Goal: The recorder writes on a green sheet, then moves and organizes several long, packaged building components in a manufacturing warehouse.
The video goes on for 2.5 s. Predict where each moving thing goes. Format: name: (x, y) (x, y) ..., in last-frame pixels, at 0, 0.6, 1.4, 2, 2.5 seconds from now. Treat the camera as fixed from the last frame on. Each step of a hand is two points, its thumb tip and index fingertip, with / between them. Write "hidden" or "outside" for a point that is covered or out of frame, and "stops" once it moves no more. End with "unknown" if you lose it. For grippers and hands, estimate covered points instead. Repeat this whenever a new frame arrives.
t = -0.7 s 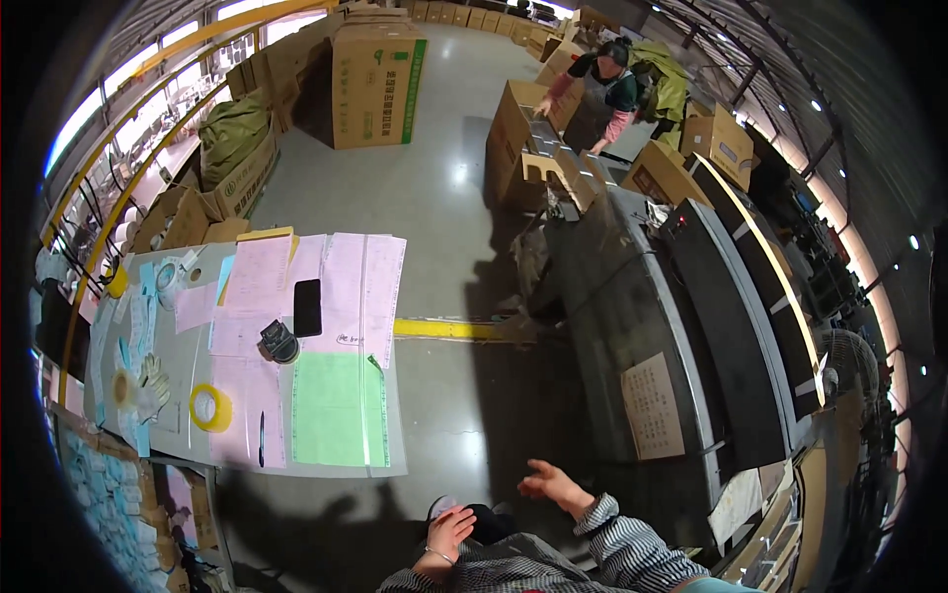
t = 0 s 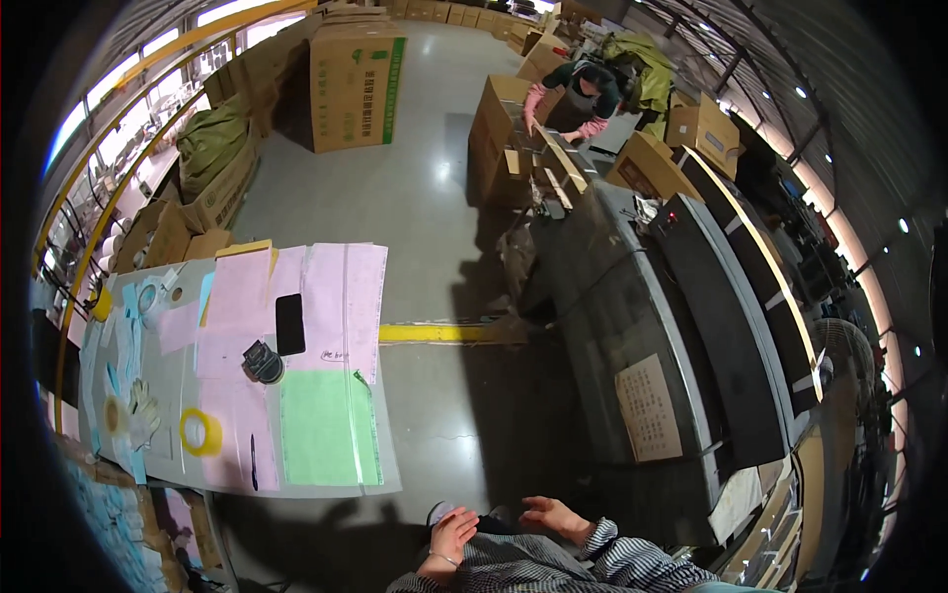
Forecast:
left hand: (462, 517)/(463, 510) (463, 508)/(463, 504) (506, 475)/(507, 468) (525, 117)/(466, 96) (543, 79)/(533, 85)
right hand: (525, 513)/(523, 502) (522, 511)/(518, 500) (629, 472)/(628, 451) (726, 482)/(726, 465) (751, 483)/(752, 467)

